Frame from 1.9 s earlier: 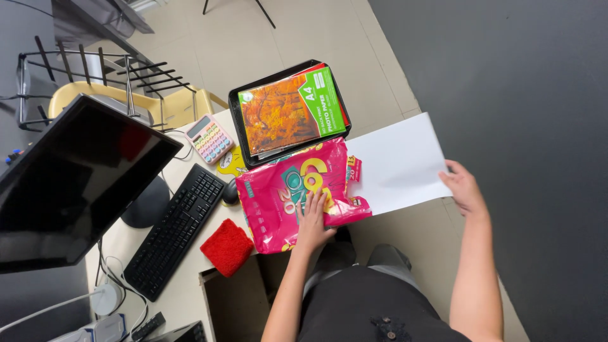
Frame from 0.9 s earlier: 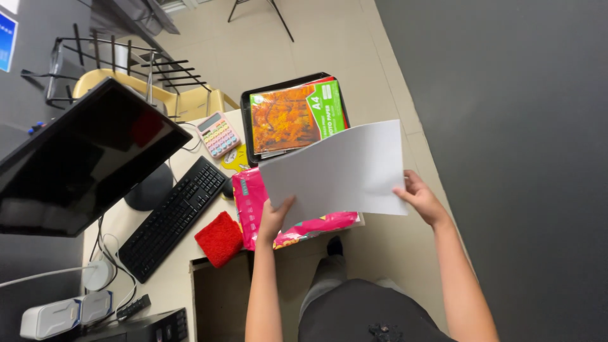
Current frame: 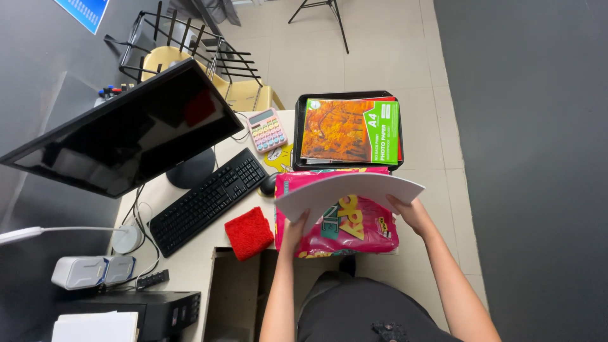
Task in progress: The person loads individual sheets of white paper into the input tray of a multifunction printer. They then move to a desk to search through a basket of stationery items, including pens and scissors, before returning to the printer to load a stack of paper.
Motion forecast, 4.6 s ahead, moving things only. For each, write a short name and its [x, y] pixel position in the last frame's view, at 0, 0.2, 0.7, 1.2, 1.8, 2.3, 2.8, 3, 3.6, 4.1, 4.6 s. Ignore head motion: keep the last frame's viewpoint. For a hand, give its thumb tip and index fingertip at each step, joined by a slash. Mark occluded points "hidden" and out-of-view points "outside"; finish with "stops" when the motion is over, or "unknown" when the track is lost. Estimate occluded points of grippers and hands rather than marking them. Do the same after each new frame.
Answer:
stack of white paper sheets: [349, 188] [341, 181] [339, 244] [309, 330] outside outside outside outside outside outside outside
left hand: [307, 210]/[308, 208] [305, 211]/[304, 205] [291, 277]/[289, 268] outside outside outside outside outside outside outside outside
right hand: [388, 194]/[386, 192] [387, 200]/[385, 193] [399, 231]/[391, 225] [357, 293]/[352, 287] outside outside outside outside outside outside outside

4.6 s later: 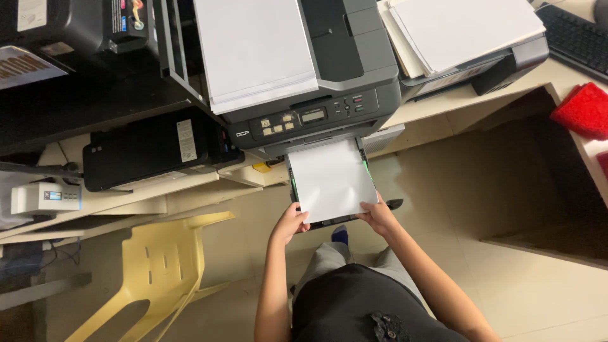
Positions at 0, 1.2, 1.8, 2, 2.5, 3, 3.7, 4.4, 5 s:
stack of white paper sheets: [331, 181] [331, 180] [329, 177] [328, 174] [332, 169] [327, 168] [327, 168] [320, 161] [321, 156]
black printer paper tray with green guides: [333, 187] [333, 187] [333, 187] [333, 187] [333, 187] [333, 187] [330, 182] [322, 170] [323, 161]
left hand: [308, 213]/[306, 208] [307, 215]/[307, 208] [306, 206]/[302, 201] [304, 201]/[301, 194] [310, 205]/[307, 197] [317, 207]/[313, 202] [326, 226]/[316, 207] [312, 195]/[308, 186] [317, 175]/[317, 177]
right hand: [362, 204]/[362, 187] [360, 203]/[360, 189] [367, 196]/[369, 181] [364, 191]/[366, 175] [364, 179]/[372, 167] [364, 186]/[367, 172] [349, 224]/[345, 199] [344, 183]/[345, 172] [339, 172]/[340, 168]

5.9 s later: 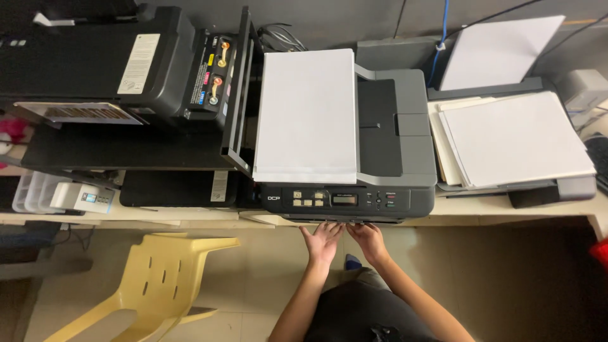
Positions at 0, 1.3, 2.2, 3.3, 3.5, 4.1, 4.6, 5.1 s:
left hand: [299, 225]/[328, 219] [300, 229]/[318, 221] [227, 251]/[231, 243] outside outside outside outside outside
right hand: [359, 228]/[354, 222] [348, 235]/[343, 228] [243, 231]/[241, 232] outside outside outside outside/[29, 341] [50, 293]/[57, 276]

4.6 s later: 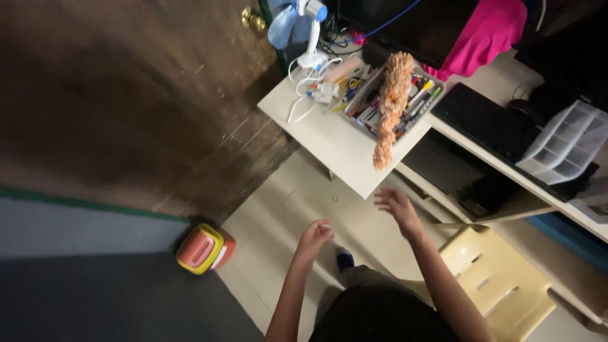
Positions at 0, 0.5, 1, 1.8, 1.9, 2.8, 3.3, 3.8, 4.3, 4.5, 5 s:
fluffy orange duster: [392, 106] [403, 41] [459, 21] [480, 13] [481, 7] [460, 12] [460, 17] [465, 3] [454, 25] [457, 28] [460, 19]
white pen: hidden hidden hidden hidden hidden hidden [341, 118] [339, 119] [347, 89] [332, 101] hidden
left hand: [330, 232]/[331, 223] [326, 172]/[328, 173] [347, 136]/[351, 138] [353, 128]/[351, 111] [352, 125]/[352, 109] [346, 117]/[348, 101] [350, 106]/[351, 111] [349, 108]/[349, 112] [348, 85]/[355, 86] [328, 104]/[329, 110] [355, 110]/[356, 107]
right hand: [385, 196]/[380, 191] [374, 149]/[391, 137] [409, 133]/[408, 133] [411, 143]/[413, 135] [412, 141]/[414, 133] [397, 139]/[399, 134] [391, 138]/[392, 136] [397, 131]/[396, 124] [392, 144]/[386, 141] [396, 151]/[393, 141] [405, 148]/[410, 140]

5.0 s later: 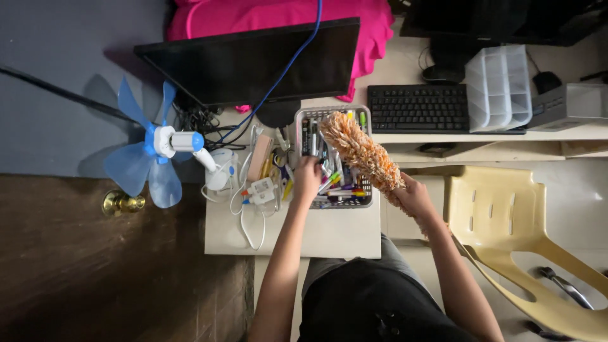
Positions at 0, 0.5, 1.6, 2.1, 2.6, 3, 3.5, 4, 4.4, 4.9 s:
fluffy orange duster: [372, 161] [369, 165] [367, 182] [374, 183] [382, 169] [376, 172] [372, 167] [369, 151] [365, 153] [357, 196]
white marker pen: hidden hidden [328, 192] [298, 158] [291, 200] [291, 200] [291, 200] [291, 200] [291, 200] hidden
white-handled scissors: [331, 136] [331, 136] [331, 136] [331, 136] [331, 136] [326, 154] [325, 175] [313, 174] [322, 171] [295, 156]
left hand: [318, 165]/[317, 160] [328, 166]/[321, 166] [320, 167]/[327, 160] [303, 163]/[306, 159] [341, 172]/[339, 173] [335, 183]/[322, 179] [322, 192]/[327, 184] [311, 183]/[325, 178] [317, 184]/[331, 174] [300, 177]/[307, 167]
right hand: [394, 188]/[397, 171] [391, 189]/[393, 173] [388, 203]/[383, 192] [400, 201]/[395, 193] [403, 186]/[400, 173] [398, 190]/[395, 177] [391, 185]/[385, 173] [393, 170]/[391, 156] [391, 174]/[387, 161] [379, 196]/[371, 190]

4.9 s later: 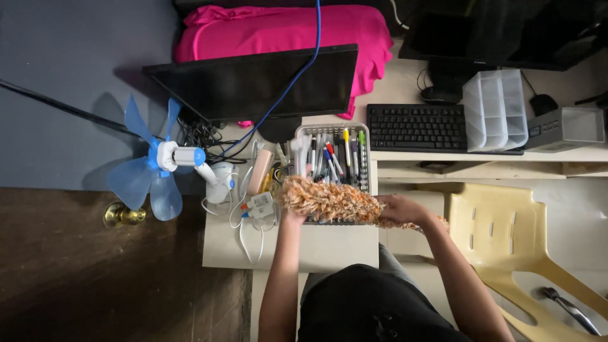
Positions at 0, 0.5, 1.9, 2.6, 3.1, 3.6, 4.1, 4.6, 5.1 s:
fluffy orange duster: [353, 205] [382, 169] [375, 178] [374, 171] [354, 201] [345, 193] [346, 193] [402, 193] [388, 192]
white-handled scissors: [301, 154] [280, 151] [268, 148] stops
white marker with red cap: [333, 158] [333, 158] [333, 158] [330, 164] [302, 152] [286, 161] [284, 166] [308, 176] [311, 154]
left hand: [301, 177]/[309, 168] [293, 171]/[288, 162] [315, 174]/[314, 178] [331, 167]/[338, 171] [299, 167]/[318, 159] [301, 173]/[316, 169] [295, 181]/[304, 175] [326, 161]/[340, 162] [317, 168]/[313, 165]
right hand: [376, 210]/[369, 202] [401, 192]/[402, 177] [392, 198]/[393, 186] [391, 197]/[393, 182] [375, 208]/[370, 191] [367, 210]/[360, 199] [377, 213]/[376, 202] [420, 217]/[416, 205] [402, 212]/[398, 205]

